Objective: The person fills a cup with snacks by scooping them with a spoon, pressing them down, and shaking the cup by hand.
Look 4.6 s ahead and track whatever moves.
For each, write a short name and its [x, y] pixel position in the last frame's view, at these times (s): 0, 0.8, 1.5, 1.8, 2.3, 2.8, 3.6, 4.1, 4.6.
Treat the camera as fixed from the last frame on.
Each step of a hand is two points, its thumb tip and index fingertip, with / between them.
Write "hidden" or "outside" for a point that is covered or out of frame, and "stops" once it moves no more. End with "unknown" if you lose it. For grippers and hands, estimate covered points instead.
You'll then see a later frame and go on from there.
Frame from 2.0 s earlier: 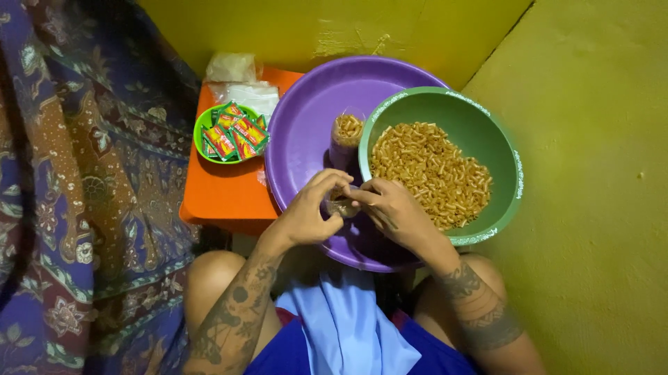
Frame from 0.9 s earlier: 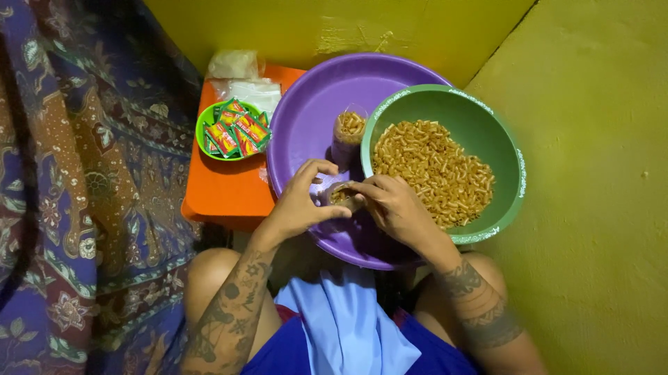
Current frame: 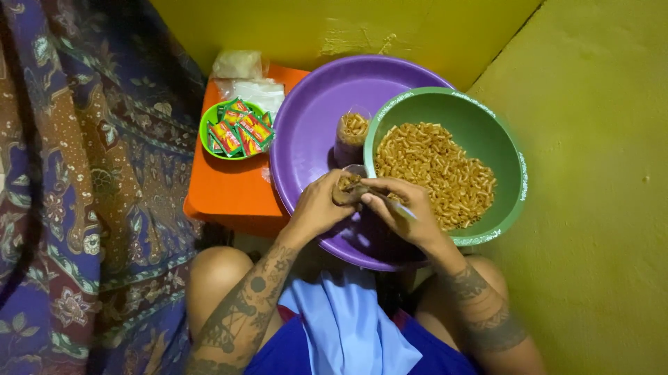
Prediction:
metal spoon: [382, 197] [386, 188] [377, 192] [390, 186] [385, 186] [385, 190] [379, 190] [422, 159] [432, 163]
left hand: [352, 213]/[350, 178] [360, 205]/[350, 167] [354, 202]/[349, 172] [357, 210]/[351, 169] [355, 206]/[351, 167] [353, 203]/[352, 173] [348, 212]/[355, 170] [349, 206]/[347, 165] [353, 214]/[350, 181]
right hand: [366, 199]/[361, 183] [380, 188]/[374, 184] [368, 192]/[360, 189] [384, 183]/[373, 180] [378, 185]/[367, 181] [372, 186]/[362, 183] [368, 187]/[359, 186] [427, 153]/[409, 150] [429, 162]/[416, 167]

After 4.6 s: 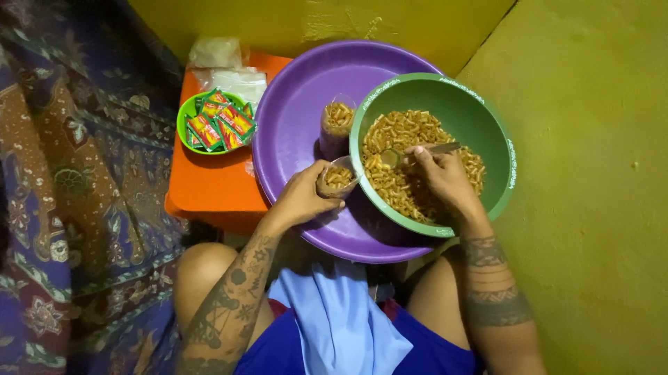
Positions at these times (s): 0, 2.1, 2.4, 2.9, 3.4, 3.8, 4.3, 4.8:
metal spoon: [417, 152] [372, 186] [372, 185] [379, 181] [432, 146] [425, 148] [415, 152] [425, 149]
right hand: [414, 151]/[402, 157] [355, 182]/[347, 181] [355, 184]/[348, 182] [364, 175]/[356, 172] [431, 140]/[421, 140] [424, 142]/[411, 152] [409, 149]/[399, 159] [428, 138]/[411, 146]

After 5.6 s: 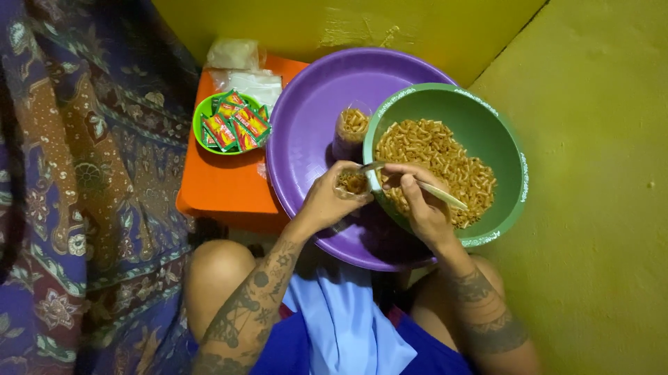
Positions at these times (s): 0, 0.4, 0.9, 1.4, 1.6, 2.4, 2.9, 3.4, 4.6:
clear plastic cup of snacks: [351, 183] [349, 184] [356, 184] [355, 184] [354, 183] [308, 149] [340, 179] [355, 199] [349, 186]
metal spoon: [411, 181] [388, 192] [390, 189] [396, 184] [429, 159] [464, 161] [472, 152] [425, 167] [387, 193]
left hand: [368, 204]/[359, 169] [365, 206]/[355, 161] [354, 193]/[352, 189] [359, 212]/[351, 172] [354, 209]/[352, 171] [318, 169]/[303, 139] [338, 203]/[340, 165] [346, 223]/[355, 190] [350, 211]/[352, 174]
right hand: [402, 174]/[386, 165] [372, 190]/[361, 187] [372, 187]/[363, 184] [386, 180]/[374, 173] [435, 154]/[417, 151] [460, 155]/[447, 166] [477, 145]/[460, 152] [429, 157]/[410, 166] [378, 193]/[370, 186]

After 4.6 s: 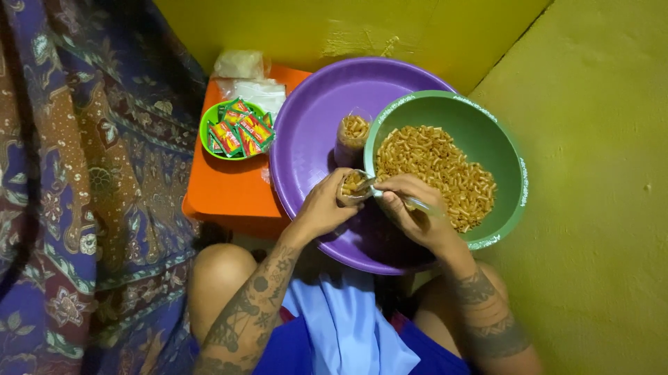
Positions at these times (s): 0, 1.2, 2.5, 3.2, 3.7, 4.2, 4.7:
clear plastic cup of snacks: [354, 187] [357, 185] [355, 191] [356, 190] [348, 178] [342, 167] [345, 176]
metal spoon: [391, 194] [406, 193] [395, 195] [400, 198] [435, 166] [455, 164] [449, 163]
left hand: [354, 212]/[356, 175] [360, 200]/[358, 196] [350, 178]/[351, 172] [354, 219]/[352, 172] [348, 204]/[345, 169] [349, 193]/[335, 159] [353, 202]/[342, 171]
right hand: [382, 193]/[374, 187] [387, 191]/[378, 185] [376, 192]/[364, 188] [378, 193]/[369, 188] [428, 161]/[416, 160] [475, 155]/[462, 165] [468, 152]/[453, 158]

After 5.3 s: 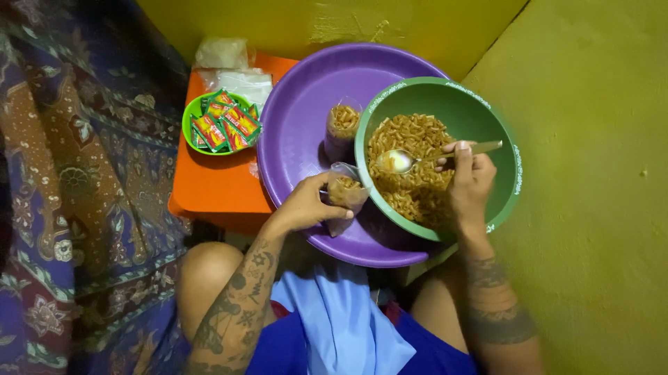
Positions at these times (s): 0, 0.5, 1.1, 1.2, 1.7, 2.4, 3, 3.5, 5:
clear plastic cup of snacks: [343, 193] [341, 182] [340, 181] [339, 181] [338, 181] [339, 182] [338, 183] [339, 184] [325, 161]
metal spoon: [439, 155] [386, 174] [376, 197] [384, 191] [381, 185] [383, 182] [380, 185] [376, 184] [473, 147]
left hand: [351, 217]/[345, 186] [344, 208]/[343, 172] [351, 204]/[342, 163] [350, 202]/[342, 162] [341, 203]/[345, 166] [346, 206]/[345, 169] [346, 203]/[344, 169] [341, 204]/[348, 167] [337, 179]/[328, 148]
right hand: [465, 142]/[445, 150] [397, 184]/[389, 176] [367, 199]/[360, 193] [375, 196]/[367, 190] [376, 186]/[367, 184] [379, 183]/[371, 182] [373, 188]/[365, 186] [369, 188]/[361, 186] [479, 140]/[463, 143]

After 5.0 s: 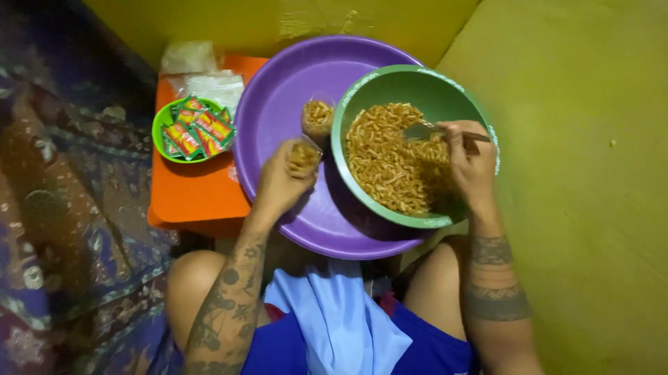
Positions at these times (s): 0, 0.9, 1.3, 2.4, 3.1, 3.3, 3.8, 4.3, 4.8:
clear plastic cup of snacks: [303, 159] [291, 156] [303, 165] [325, 187] [313, 174] stops
metal spoon: [446, 132] [419, 145] [431, 133] [371, 161] [354, 169] [357, 176] stops
left hand: [316, 176]/[304, 146] [312, 176]/[278, 139] [317, 185]/[292, 146] [331, 215]/[328, 176] [324, 197]/[308, 164] [326, 197]/[308, 167] [328, 196]/[305, 167] [328, 199]/[311, 171] [328, 197]/[311, 172]
right hand: [451, 125]/[436, 129] [414, 148]/[415, 155] [435, 125]/[421, 139] [373, 154]/[361, 152] [360, 175]/[352, 172] [357, 179]/[350, 177] stops

